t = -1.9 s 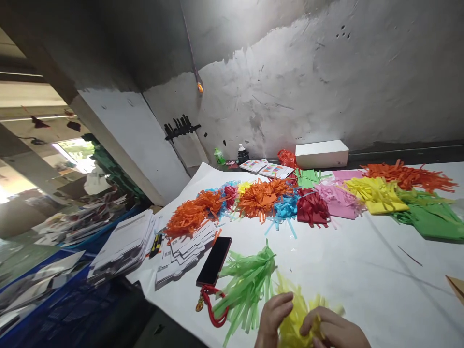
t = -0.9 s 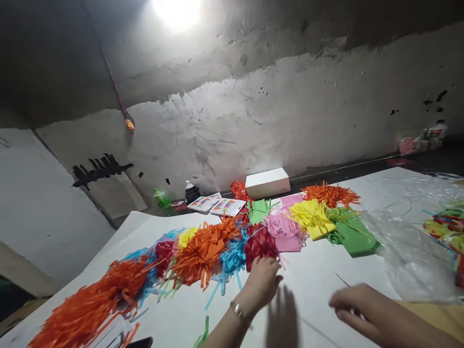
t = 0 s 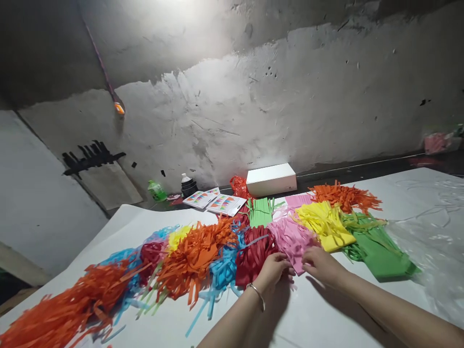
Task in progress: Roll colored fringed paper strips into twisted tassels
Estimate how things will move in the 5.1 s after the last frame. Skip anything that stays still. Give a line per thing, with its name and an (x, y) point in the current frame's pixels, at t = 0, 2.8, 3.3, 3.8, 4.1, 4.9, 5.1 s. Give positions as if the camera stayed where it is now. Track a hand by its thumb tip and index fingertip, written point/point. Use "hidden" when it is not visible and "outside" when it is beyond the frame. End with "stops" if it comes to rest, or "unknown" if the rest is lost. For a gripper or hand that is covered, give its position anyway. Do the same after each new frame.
pink fringed paper sheet: (293, 244) hidden outside outside outside outside outside
left hand: (294, 257)/(295, 262) (274, 216)/(274, 218) outside outside outside outside outside

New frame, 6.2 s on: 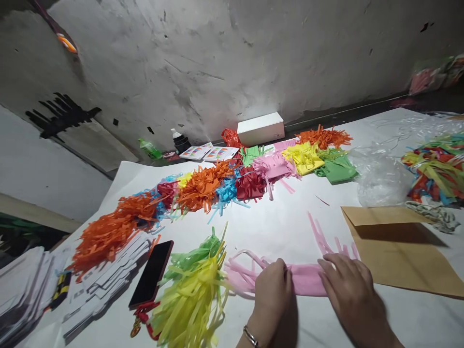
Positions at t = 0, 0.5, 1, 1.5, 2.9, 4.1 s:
pink fringed paper sheet: (306, 279) (308, 290) (306, 289) (301, 287) (301, 300) (306, 298)
left hand: (284, 269)/(287, 277) (299, 291)/(299, 287) (284, 285)/(288, 294) (291, 282)/(290, 278) (291, 294)/(297, 302) (301, 298)/(306, 305)
right hand: (325, 276)/(315, 266) (323, 300)/(309, 298) (331, 291)/(325, 293) (321, 293)/(310, 301) (308, 295)/(305, 307) (322, 297)/(311, 305)

